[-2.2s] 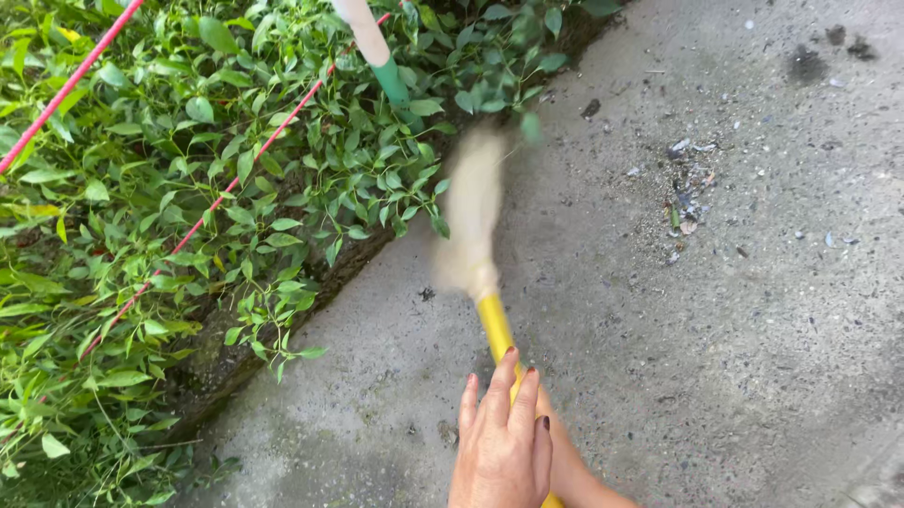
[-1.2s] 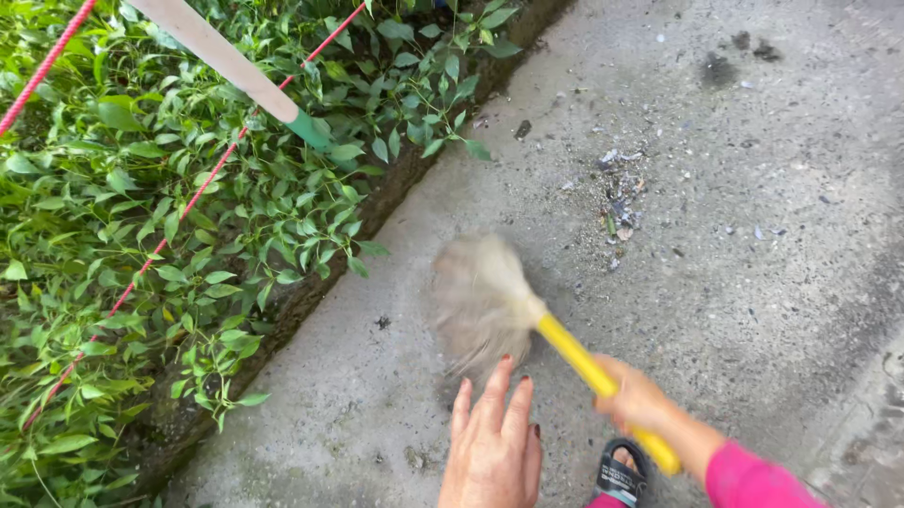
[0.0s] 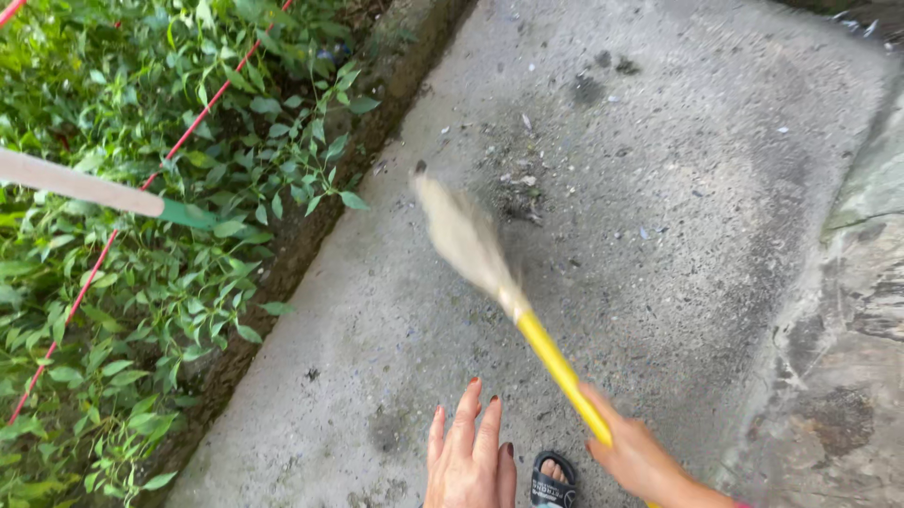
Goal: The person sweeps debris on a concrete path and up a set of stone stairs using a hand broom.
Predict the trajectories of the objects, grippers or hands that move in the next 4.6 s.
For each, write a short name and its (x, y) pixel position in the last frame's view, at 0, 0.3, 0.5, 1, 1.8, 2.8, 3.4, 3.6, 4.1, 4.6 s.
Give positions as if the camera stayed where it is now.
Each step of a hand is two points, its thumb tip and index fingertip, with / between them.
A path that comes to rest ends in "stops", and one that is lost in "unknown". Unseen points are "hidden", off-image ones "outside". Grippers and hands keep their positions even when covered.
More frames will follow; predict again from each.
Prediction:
straw hand broom with yellow handle: (520, 313) (577, 319) (572, 249) (636, 389) (670, 314) (672, 189) (664, 148) (775, 154) (708, 102) (795, 102)
left hand: (501, 456)/(490, 407) (517, 450)/(506, 399) (531, 454)/(521, 402) (548, 425)/(539, 376) (609, 390)/(604, 342) (670, 253)/(677, 207) (718, 189)/(720, 148) (773, 162)/(772, 119) (845, 112)/(846, 68) (875, 36)/outside
right hand: (587, 444)/(581, 382) (642, 389)/(621, 342) (627, 347)/(620, 301) (577, 431)/(579, 441) (620, 368)/(629, 375) (672, 309)/(681, 307) (666, 243)/(674, 248) (752, 268)/(764, 274) (735, 194)/(739, 191) (751, 171)/(757, 175)

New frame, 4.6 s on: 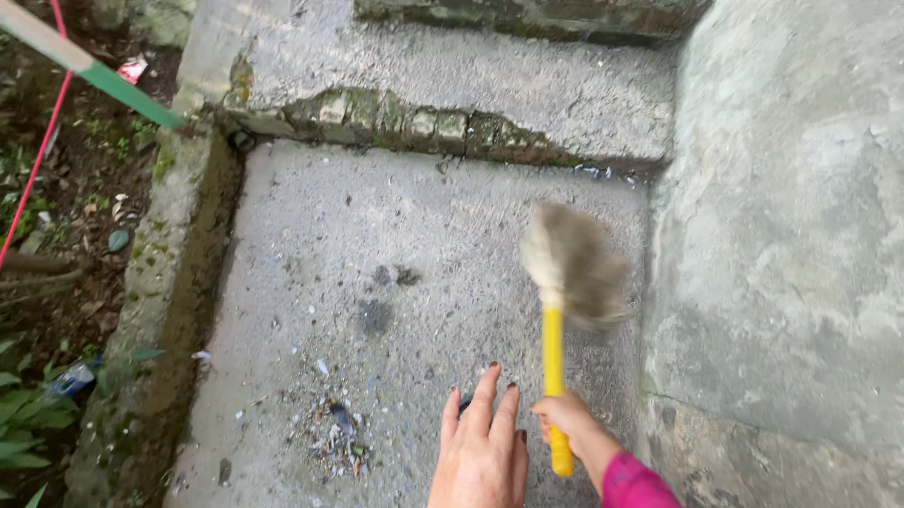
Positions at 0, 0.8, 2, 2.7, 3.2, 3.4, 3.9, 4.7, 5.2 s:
straw hand broom with yellow handle: (552, 310) (452, 224) (465, 94) (292, 73) outside outside outside outside outside
left hand: (516, 439)/(510, 389) (468, 270)/(461, 228) (481, 52)/(458, 14) (318, 53)/(287, 21) outside outside outside outside outside
right hand: (533, 403)/(540, 406) (491, 313)/(493, 307) (477, 179)/(473, 162) (333, 149)/(341, 150) (470, 41)/(489, 28) (561, 35)/(582, 36) outside outside outside

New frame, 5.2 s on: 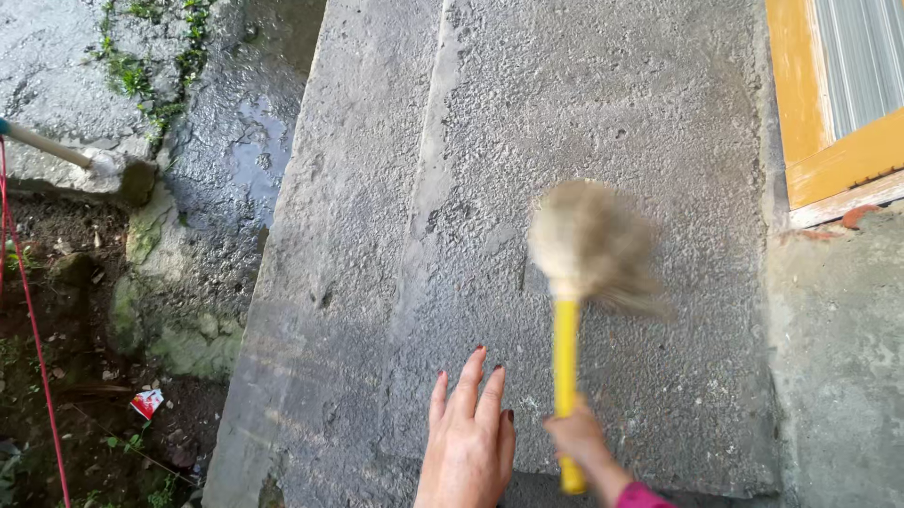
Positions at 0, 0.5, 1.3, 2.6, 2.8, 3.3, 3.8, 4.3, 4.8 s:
straw hand broom with yellow handle: (566, 302) (665, 190) (710, 112) (485, 16) outside outside outside outside outside
left hand: (504, 417)/(494, 372) (524, 300)/(510, 255) (585, 83)/(567, 41) outside outside outside outside outside outside
right hand: (547, 419)/(562, 407) (652, 317)/(672, 297) (695, 234)/(713, 220) (553, 76)/(547, 72) (629, 64)/(638, 59) (588, 31)/(587, 37) (672, 4)/(680, 14) outside outside

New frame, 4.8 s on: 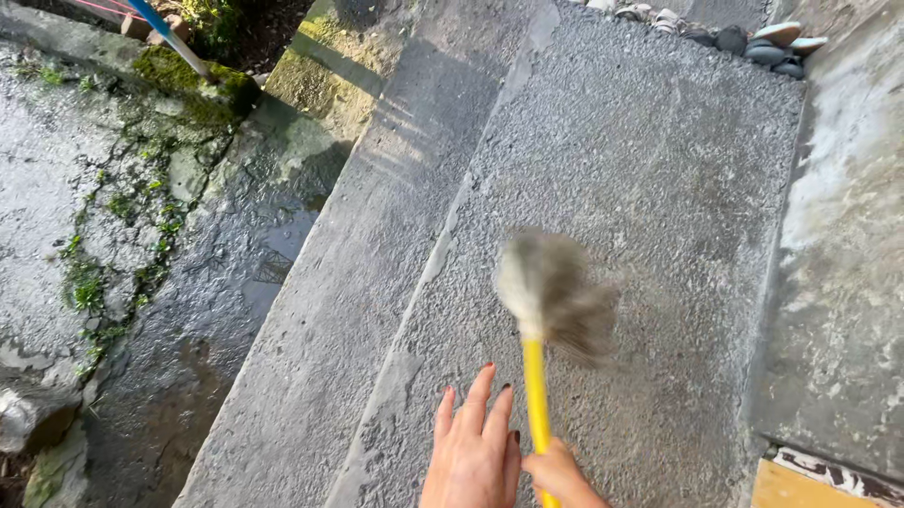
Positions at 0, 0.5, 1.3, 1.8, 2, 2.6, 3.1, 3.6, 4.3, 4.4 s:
straw hand broom with yellow handle: (531, 340) (723, 308) (770, 222) (566, 97) (731, 101) (614, 18) (663, 69) outside outside outside
left hand: (511, 442)/(504, 390) (586, 342)/(575, 296) (660, 207)/(651, 169) (672, 102)/(668, 67) (684, 73)/(679, 39) outside outside outside outside outside
right hand: (523, 456)/(528, 452) (678, 408)/(687, 416) (715, 306)/(725, 313) (627, 194)/(630, 171) (710, 199)/(723, 202) (676, 103)/(676, 84) (655, 134)/(656, 129) (749, 34)/(745, 10) outside outside

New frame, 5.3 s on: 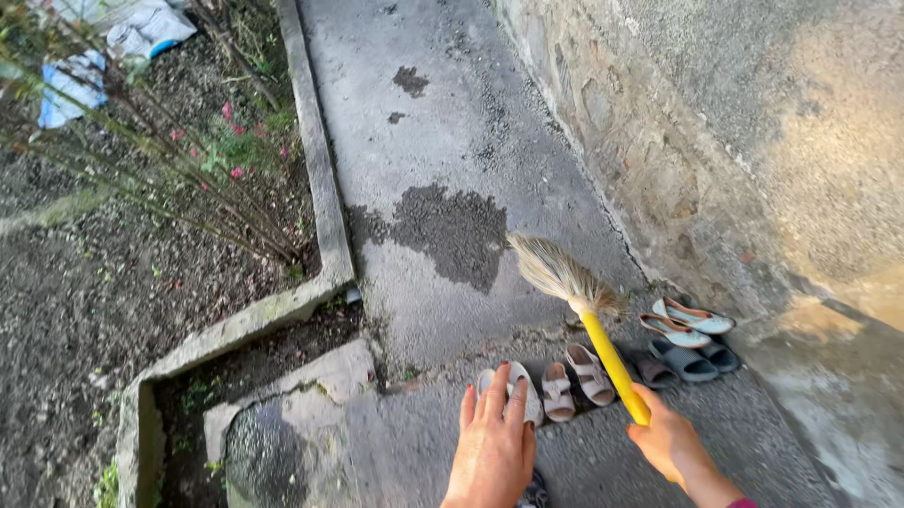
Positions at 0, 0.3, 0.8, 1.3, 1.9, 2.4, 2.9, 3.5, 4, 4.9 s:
straw hand broom with yellow handle: (586, 316) (587, 282) (557, 264) (570, 260) (539, 262) (574, 282) (600, 266) (576, 198) (518, 164) (535, 118)
left hand: (527, 430)/(518, 382) (520, 336)/(517, 298) (474, 271)/(484, 245) (466, 261)/(476, 238) (513, 235)/(522, 221) (514, 233)/(524, 223) (515, 222)/(524, 212) (508, 197)/(513, 184) (508, 146)/(510, 133) (508, 94)/(503, 85)
right hand: (631, 424)/(640, 381) (611, 384)/(625, 346) (536, 345)/(561, 323) (523, 349)/(554, 335) (527, 312)/(545, 303) (543, 326)/(565, 324) (558, 300)/(581, 301) (550, 244)/(569, 238) (533, 212)/(544, 202) (533, 154)/(540, 151)

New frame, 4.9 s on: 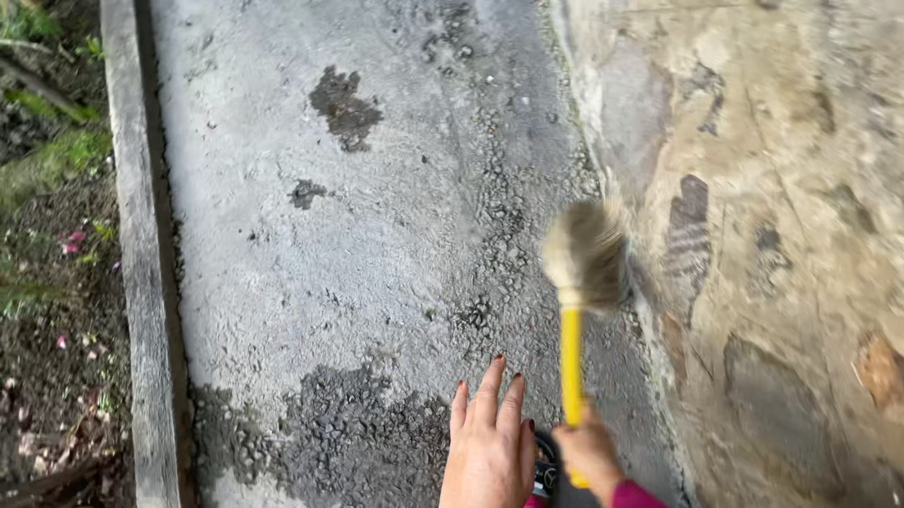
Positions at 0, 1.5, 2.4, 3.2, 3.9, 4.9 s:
straw hand broom with yellow handle: (571, 310) (437, 149) (518, 33) outside outside outside
left hand: (526, 427)/(514, 380) (464, 177)/(450, 138) outside outside outside outside
right hand: (557, 426)/(571, 404) (507, 234)/(511, 203) (548, 113)/(557, 104) (503, 61)/(511, 62) outside outside

